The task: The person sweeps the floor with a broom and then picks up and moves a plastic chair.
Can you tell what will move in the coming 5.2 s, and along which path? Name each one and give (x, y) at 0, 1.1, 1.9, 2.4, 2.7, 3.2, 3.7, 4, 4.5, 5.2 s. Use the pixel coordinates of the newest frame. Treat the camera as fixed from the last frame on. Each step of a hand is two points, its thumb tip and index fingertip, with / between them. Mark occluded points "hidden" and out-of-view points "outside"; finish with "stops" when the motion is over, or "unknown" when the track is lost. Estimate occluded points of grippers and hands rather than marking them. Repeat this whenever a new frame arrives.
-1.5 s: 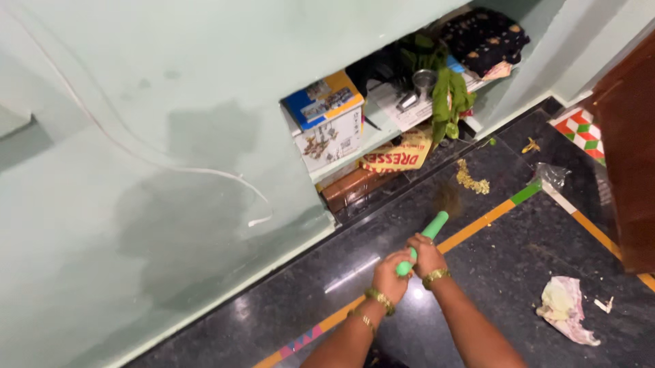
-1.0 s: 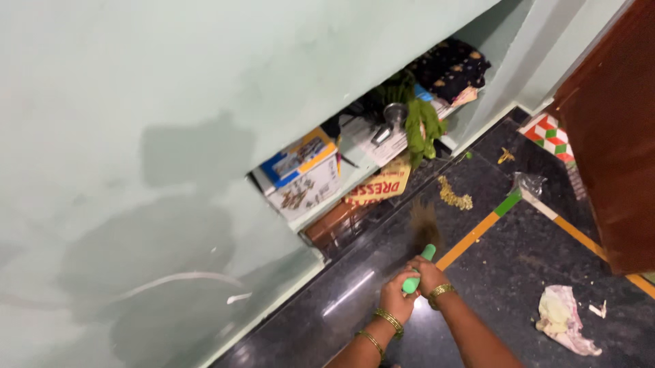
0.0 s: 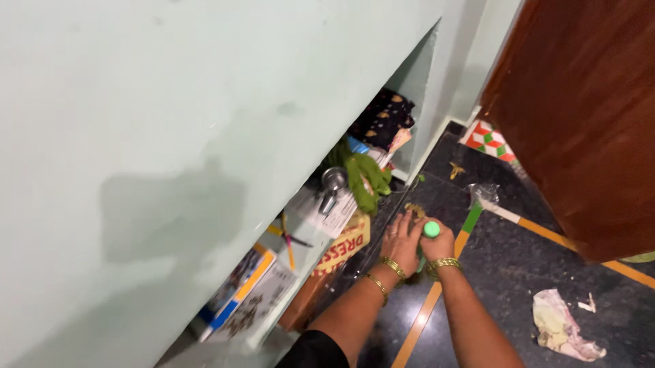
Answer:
broom with green handle: (425, 256) (405, 242) (410, 246) (423, 249) (420, 256) (421, 264) (465, 237) (506, 276) outside (522, 325)
green cloth: (360, 174) (371, 176) (348, 168) (399, 103) (348, 166) stops
pile of yellowish food scraps: (414, 212) (414, 212) (414, 212) (414, 212) (414, 212) (414, 212) (476, 208) (480, 205) (478, 213) (478, 213)
left hand: (416, 254)/(426, 216) (363, 174)/(359, 170) (374, 207)/(378, 192) (355, 143)/(344, 135) (444, 185)/(437, 178) (442, 286)/(441, 276) (462, 308)/(464, 307) (509, 356)/(510, 354) (485, 365)/(489, 364) (473, 345)/(476, 331)
right hand: (419, 230)/(418, 219) (390, 200)/(386, 188) (397, 206)/(395, 195) (424, 212)/(424, 199) (414, 222)/(415, 213) (416, 270)/(418, 262) (450, 274)/(451, 260) (489, 301)/(488, 297) (480, 361)/(490, 364) (464, 321)/(465, 319)

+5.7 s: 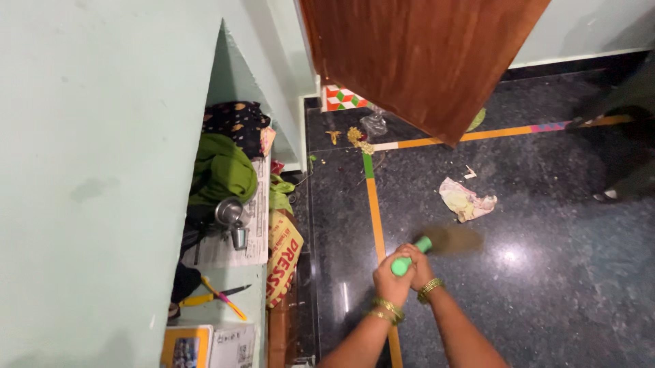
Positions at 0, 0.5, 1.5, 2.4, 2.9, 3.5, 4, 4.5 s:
broom with green handle: (424, 245) (497, 237) (545, 236) (538, 204) (614, 271) outside outside outside
left hand: (412, 266)/(406, 256) (469, 273)/(466, 265) (522, 301)/(510, 288) (546, 265)/(537, 254) (608, 272)/(598, 265) outside outside outside
right hand: (397, 264)/(398, 256) (451, 267)/(446, 256) (501, 289)/(501, 282) (516, 252)/(515, 247) (558, 267)/(557, 258) outside outside outside

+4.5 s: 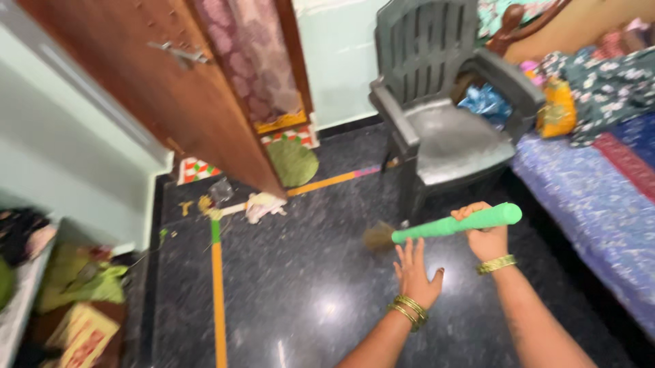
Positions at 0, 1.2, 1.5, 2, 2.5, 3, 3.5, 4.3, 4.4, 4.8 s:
broom with green handle: (425, 231) (546, 187) (555, 191) (568, 187) (571, 196) (575, 189) (503, 162) (367, 116) (360, 106) (336, 71)
left hand: (442, 270)/(418, 237) (586, 194)/(565, 169) (588, 197)/(567, 172) (609, 187)/(593, 158) (604, 191)/(588, 165) (604, 188)/(586, 161) (537, 157)/(516, 140) (372, 113)/(367, 96) (364, 102)/(359, 84) (336, 60)/(330, 48)
right hand: (461, 215)/(466, 212) (586, 159)/(596, 140) (593, 157)/(610, 141) (602, 160)/(615, 148) (617, 159)/(641, 152) (608, 147)/(610, 149) (521, 133)/(518, 131) (371, 93)/(371, 77) (363, 81)/(362, 65) (332, 46)/(332, 28)

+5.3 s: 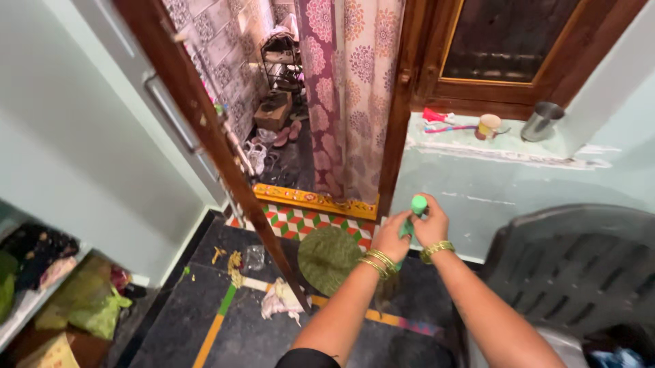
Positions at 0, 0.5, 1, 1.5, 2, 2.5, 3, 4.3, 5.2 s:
broom with green handle: (405, 231) (405, 219) (401, 222) (414, 175) (397, 219) stops
grey plastic chair: (578, 307) (578, 307) (578, 307) (578, 307) (578, 307) (594, 324) (559, 308) (503, 351) outside
left hand: (407, 236)/(408, 211) (406, 208)/(402, 186) (409, 183)/(407, 162) (426, 182)/(427, 156) (499, 204)/(508, 172) (533, 232)/(537, 202) (494, 243)/(497, 212) (427, 341)/(419, 305) outside
right hand: (409, 213)/(416, 197) (409, 180)/(417, 170) (411, 175)/(426, 158) (430, 174)/(445, 154) (525, 199)/(559, 178) (542, 210)/(597, 206) (503, 217)/(541, 206) (424, 289)/(472, 275) outside

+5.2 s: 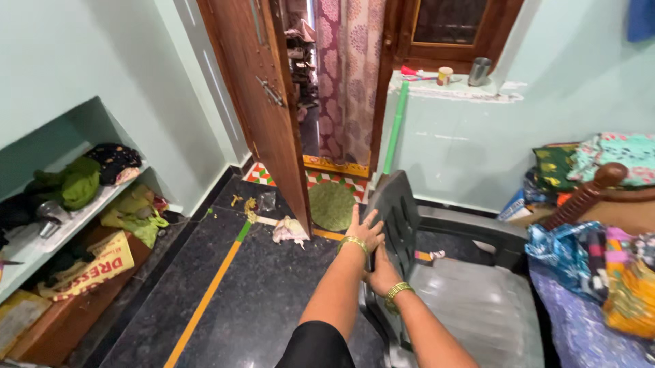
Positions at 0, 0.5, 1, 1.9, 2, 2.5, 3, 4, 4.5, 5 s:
grey plastic chair: (450, 291) (457, 345) outside outside outside outside outside outside outside outside
left hand: (377, 246)/(383, 237) (388, 292)/(384, 271) outside/(381, 357) outside outside outside outside outside outside outside
right hand: (360, 274)/(383, 238) (371, 329)/(386, 300) outside outside outside outside outside outside outside outside

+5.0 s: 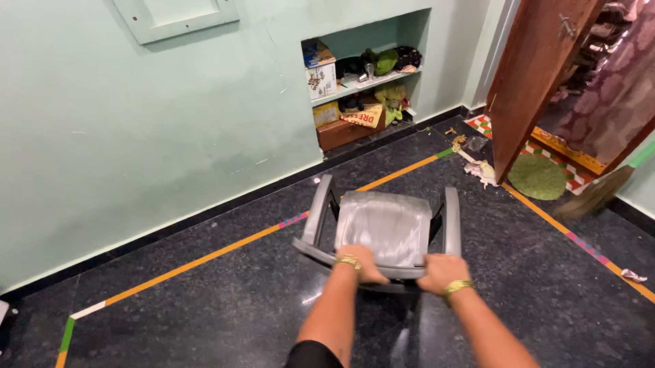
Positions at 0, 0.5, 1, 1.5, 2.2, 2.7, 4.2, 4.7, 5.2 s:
grey plastic chair: (383, 235) (352, 227) (304, 220) (282, 189) (258, 168) (265, 157) (258, 139) (251, 138) (247, 140)
left hand: (386, 286)/(365, 265) (338, 269)/(318, 251) (344, 247)/(325, 242) (276, 217)/(262, 209) (259, 196)/(246, 190) (259, 188)/(253, 182) (246, 153)/(249, 160) (240, 158)/(241, 160) (229, 159)/(233, 162)
right hand: (422, 275)/(428, 267) (353, 267)/(369, 257) (363, 243)/(373, 228) (288, 212)/(313, 206) (270, 190)/(294, 187) (268, 177)/(288, 180) (282, 170)/(303, 169) (263, 169)/(280, 173) (255, 171)/(274, 174)

